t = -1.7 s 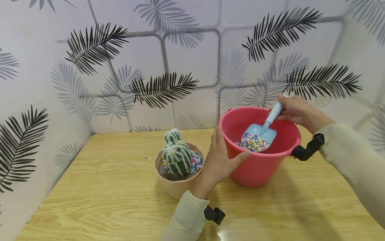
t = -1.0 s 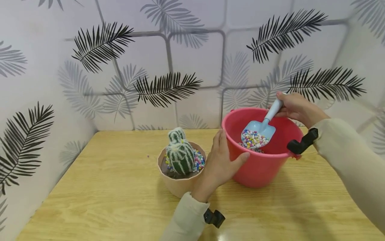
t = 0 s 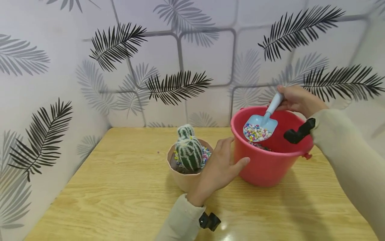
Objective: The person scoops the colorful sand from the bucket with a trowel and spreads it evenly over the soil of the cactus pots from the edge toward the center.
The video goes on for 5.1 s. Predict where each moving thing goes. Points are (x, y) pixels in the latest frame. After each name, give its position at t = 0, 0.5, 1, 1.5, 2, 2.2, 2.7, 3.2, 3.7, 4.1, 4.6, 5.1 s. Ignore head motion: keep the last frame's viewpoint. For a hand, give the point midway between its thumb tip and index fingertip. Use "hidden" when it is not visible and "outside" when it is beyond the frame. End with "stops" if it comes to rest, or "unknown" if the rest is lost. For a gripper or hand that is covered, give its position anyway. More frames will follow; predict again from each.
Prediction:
light blue plastic trowel: (266, 117) (258, 115) (250, 113) (242, 113) (235, 113) (233, 114) (227, 117) (222, 119) (220, 122) stops
left hand: (238, 145) (231, 148) (227, 151) (221, 155) (218, 161) (216, 163) (208, 168) (195, 169) (184, 165) (181, 159) (178, 153) (180, 155)
right hand: (268, 93) (259, 90) (252, 89) (244, 89) (237, 90) (235, 91) (229, 94) (225, 96) (222, 99) stops

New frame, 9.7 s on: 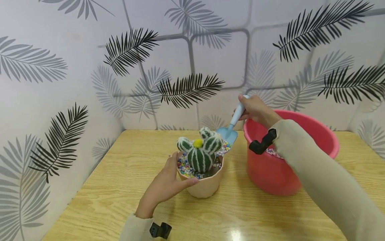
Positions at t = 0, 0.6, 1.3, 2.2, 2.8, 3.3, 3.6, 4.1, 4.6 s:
light blue plastic trowel: (231, 127) (228, 128) (228, 124) (224, 130) (242, 119) (263, 108) (280, 107) (294, 123) (295, 128)
left hand: (190, 160) (190, 160) (191, 160) (191, 160) (188, 162) (197, 170) (212, 175) (242, 167) (257, 146)
right hand: (236, 102) (232, 101) (228, 93) (223, 99) (241, 87) (267, 73) (282, 73) (293, 89) (289, 98)

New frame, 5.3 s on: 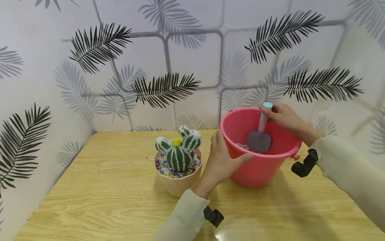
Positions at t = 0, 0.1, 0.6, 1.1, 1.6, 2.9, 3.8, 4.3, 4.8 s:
light blue plastic trowel: (260, 133) (259, 137) (260, 143) (260, 135) (265, 125) (234, 115) (218, 122) (213, 123) (210, 124)
left hand: (234, 137) (234, 137) (235, 138) (231, 140) (232, 147) (200, 164) (170, 159) stops
right hand: (255, 111) (253, 113) (256, 116) (260, 109) (268, 101) (235, 92) (224, 98) (220, 99) (218, 99)

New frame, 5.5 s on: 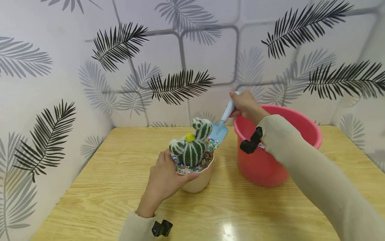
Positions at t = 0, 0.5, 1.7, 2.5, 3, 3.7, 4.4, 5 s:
light blue plastic trowel: (222, 123) (219, 124) (215, 123) (229, 114) (244, 102) (268, 114) (273, 123) (274, 126)
left hand: (186, 159) (183, 156) (186, 159) (184, 167) (183, 170) (198, 181) (235, 162) (250, 141)
right hand: (229, 99) (225, 98) (214, 93) (233, 82) (253, 67) (270, 79) (271, 92) (274, 94)

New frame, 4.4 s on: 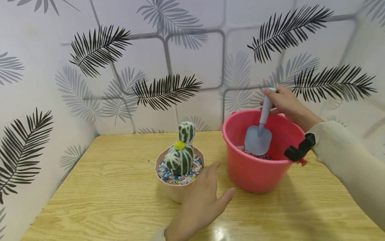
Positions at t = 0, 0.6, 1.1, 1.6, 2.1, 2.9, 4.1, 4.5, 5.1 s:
light blue plastic trowel: (261, 127) (262, 130) (260, 134) (254, 137) (255, 133) (251, 142) (270, 126) (273, 124) (269, 120)
left hand: (224, 169) (238, 148) (239, 142) (237, 141) (237, 141) (237, 141) (235, 144) (236, 153) (230, 162)
right hand: (258, 96) (261, 99) (260, 102) (249, 111) (250, 112) (251, 114) (277, 99) (280, 98) (275, 95)

